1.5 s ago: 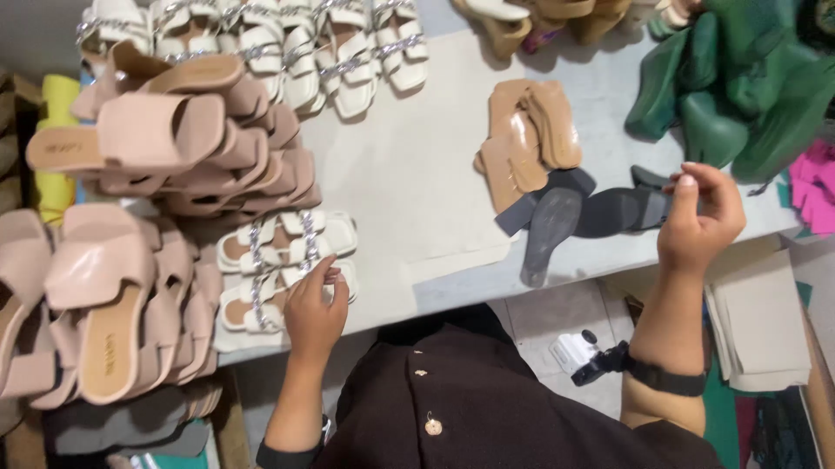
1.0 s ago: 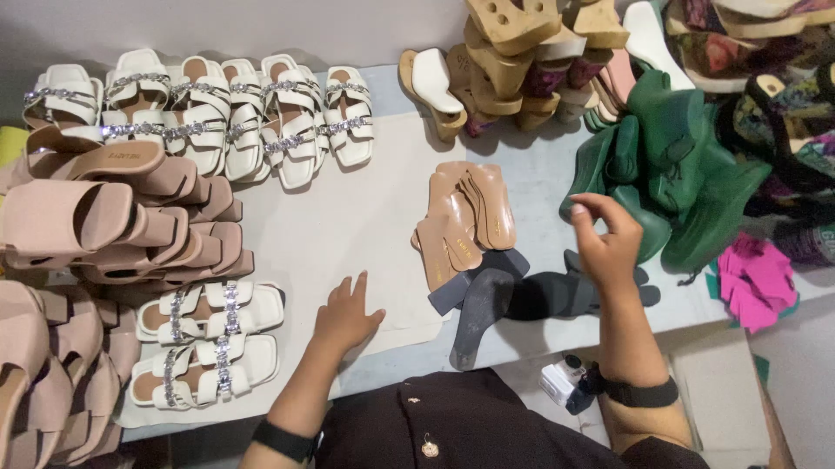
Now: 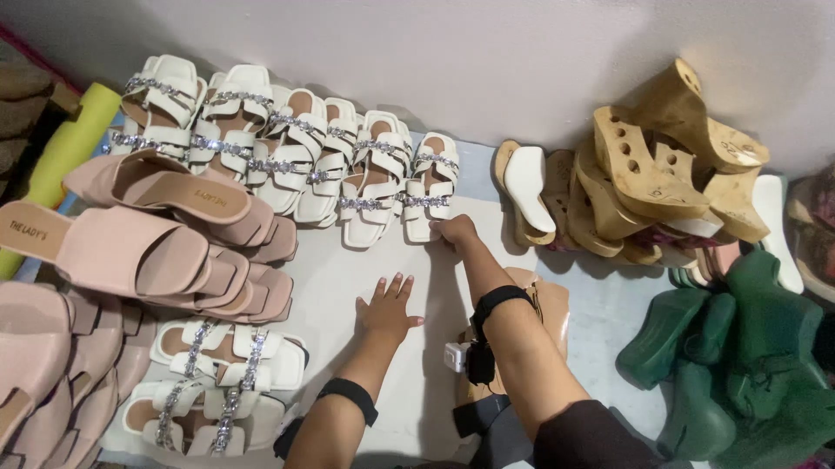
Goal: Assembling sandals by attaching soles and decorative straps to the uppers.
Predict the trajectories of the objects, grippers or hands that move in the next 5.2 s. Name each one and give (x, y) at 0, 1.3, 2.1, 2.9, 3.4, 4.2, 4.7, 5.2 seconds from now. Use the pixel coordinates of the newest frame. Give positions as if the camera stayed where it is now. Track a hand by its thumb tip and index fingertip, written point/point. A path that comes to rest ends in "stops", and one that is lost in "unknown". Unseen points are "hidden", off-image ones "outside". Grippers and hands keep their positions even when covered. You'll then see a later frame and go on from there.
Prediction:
white rhinestone sandal: (427, 202) outside outside (398, 463) (357, 415) (362, 406) stops
white rhinestone sandal: (434, 162) outside (436, 411) (430, 392) stops
black sandal sole: (502, 450) (502, 450) (502, 450) (502, 450) (502, 450) (502, 450) (507, 445) outside
left hand: (424, 319)/(410, 277) outside/(366, 454) (429, 373)/(398, 350) outside/(377, 462) (362, 455)/(336, 419) outside outside outside
right hand: (431, 222)/(439, 233) outside outside outside/(452, 442) outside/(533, 438) outside/(574, 445) outside/(568, 459) outside

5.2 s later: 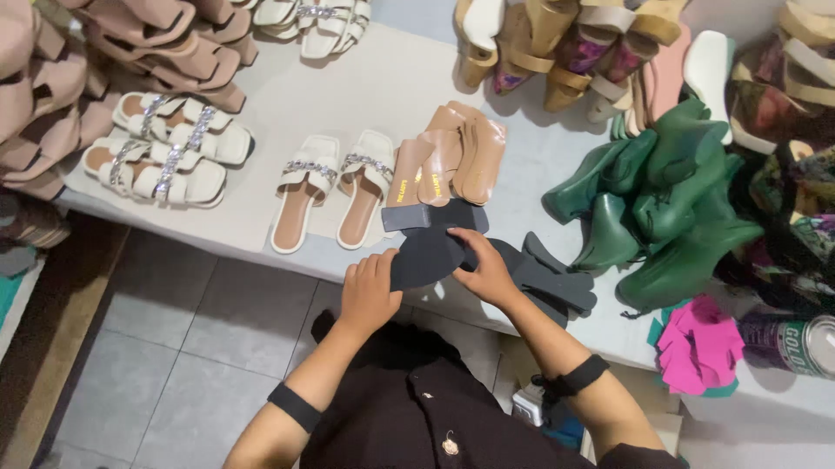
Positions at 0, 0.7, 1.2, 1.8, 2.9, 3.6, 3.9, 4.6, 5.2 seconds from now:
white rhinestone sandal: (304, 191) (304, 191) (299, 187) (269, 203) (246, 143) (270, 151) (271, 156) (289, 147) (329, 116)
black sandal sole: (421, 261) (224, 241) (147, 202) (196, 161) outside (143, 3) (142, 9) (169, 6) outside
left hand: (396, 289)/(395, 254) (231, 268)/(248, 234) (189, 242)/(192, 196) (206, 164)/(270, 171) (154, 84)/(246, 104) (200, 133)/(269, 122) (221, 149)/(289, 147) (221, 102)/(287, 124) (287, 139)/(312, 147)
right hand: (449, 266)/(453, 228) (308, 238)/(300, 212) (299, 203)/(306, 161) (256, 194)/(254, 156) (221, 134)/(203, 70) (224, 117)/(214, 32) (215, 70)/(217, 28) (256, 48)/(272, 53) (318, 11)/(332, 19)

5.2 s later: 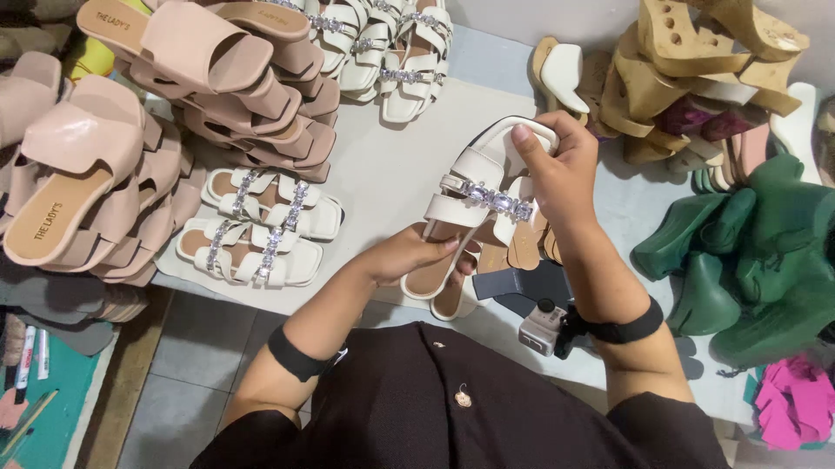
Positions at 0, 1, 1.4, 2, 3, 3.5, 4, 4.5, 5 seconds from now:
white rhinestone sandal: (480, 206) (490, 182) (491, 185) (471, 212) (416, 252) (423, 223) (410, 226) (397, 275) (376, 300)
black sandal sole: (487, 133) hidden hidden (475, 160) (423, 218) (458, 156) (436, 185) (413, 215) (382, 238)
left hand: (456, 241)/(471, 242) (452, 236)/(461, 236) (453, 236)/(464, 234) (424, 243)/(428, 233) (364, 272)/(374, 248) (388, 261)/(390, 250) (384, 273)/(386, 262) (370, 306)/(368, 283) (358, 335)/(372, 310)
right hand: (517, 129)/(521, 131) (539, 107)/(542, 115) (536, 109)/(539, 116) (530, 149)/(539, 154) (451, 219)/(458, 220) (480, 187)/(476, 175) (471, 194)/(468, 186) (437, 255)/(439, 209) (403, 253)/(406, 242)

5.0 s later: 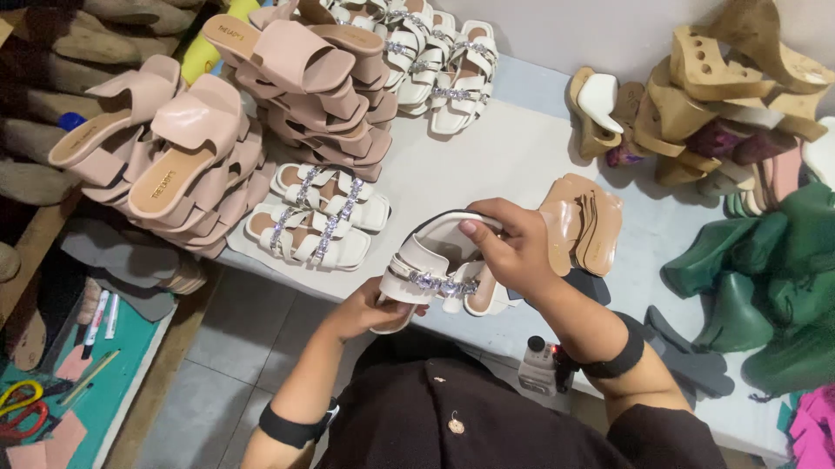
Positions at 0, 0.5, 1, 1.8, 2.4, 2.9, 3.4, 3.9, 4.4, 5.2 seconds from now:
white rhinestone sandal: (431, 271) (417, 288) (455, 260) (468, 242) (449, 268) (430, 278) (428, 291) (444, 283) (379, 243) (328, 187)
black sandal sole: (441, 216) (416, 249) (461, 252) (474, 233) (457, 237) (415, 269) hidden hidden hidden hidden
left hand: (409, 305)/(420, 287) (378, 291)/(369, 236) (436, 298)/(396, 211) (422, 255)/(398, 265) (432, 285)/(408, 240) (387, 300)/(386, 288) (387, 290)/(379, 300) (424, 317)/(417, 313) (380, 286)/(380, 288) (301, 207)/(291, 182)
right hand: (464, 224)/(465, 216) (477, 249)/(467, 226) (509, 232)/(535, 227) (529, 201)/(553, 204) (499, 178)/(496, 183) (465, 259)/(474, 241) (468, 272)/(475, 271) (474, 245)/(471, 235) (392, 211)/(389, 179) (373, 197)/(365, 186)

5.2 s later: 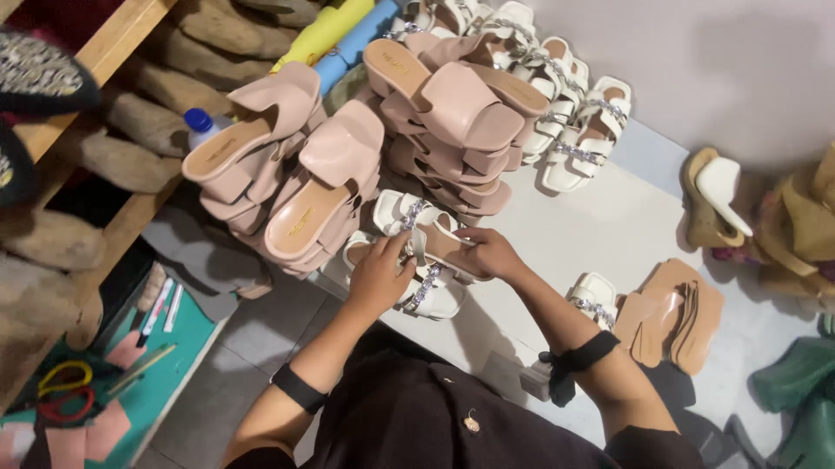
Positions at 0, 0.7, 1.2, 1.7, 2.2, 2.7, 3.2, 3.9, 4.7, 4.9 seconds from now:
white rhinestone sandal: (424, 232) (424, 219) (434, 233) (454, 230) stops
black sandal sole: (672, 391) (672, 391) (672, 391) (672, 391) (672, 391) (690, 420) (707, 429) (680, 406) (657, 412) (665, 417)
left hand: (414, 262)/(407, 234) (425, 259)/(426, 228) (431, 270)/(427, 232) (522, 316)/(520, 286) (612, 387)/(622, 363) (646, 421)/(678, 393) (697, 459)/(715, 417) (675, 423)/(726, 416) (670, 449)/(685, 383) (654, 381)/(655, 347)
right hand: (470, 253)/(459, 236) (447, 259)/(447, 229) (496, 289)/(497, 258) (620, 361)/(629, 334) (698, 461)/(715, 431) (732, 466)/(738, 445) (777, 460)/(778, 453) (731, 451)/(744, 406) (694, 422)/(701, 394) (721, 436)/(716, 422)

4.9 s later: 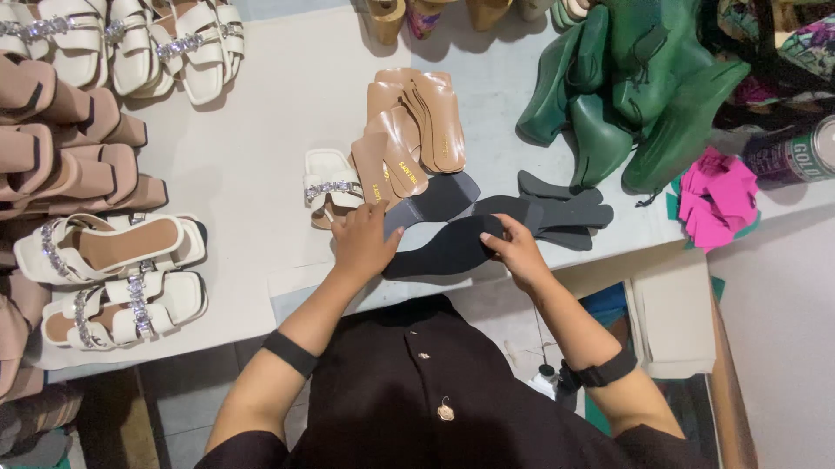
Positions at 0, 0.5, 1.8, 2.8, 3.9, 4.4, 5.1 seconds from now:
white rhinestone sandal: (334, 195) (334, 195) (334, 195) (334, 195) (350, 216) (313, 263) (227, 292)
black sandal sole: (444, 251) (470, 243) (474, 213) (456, 231) stops
black sandal sole: (431, 205) (434, 207) (397, 233) (323, 262) (278, 236) (296, 244) (172, 279)
left hand: (404, 233)/(386, 201) (397, 244)/(384, 217) (370, 268)/(366, 261) (326, 315)/(265, 259) (260, 272)/(244, 231) (244, 310)/(277, 230) (111, 338)/(190, 226)
right hand: (482, 236)/(479, 223) (504, 227)/(504, 213) (499, 192)/(505, 161) (329, 234)/(322, 227) (350, 220)/(343, 200) (280, 268)/(305, 251) (222, 305)/(210, 295)

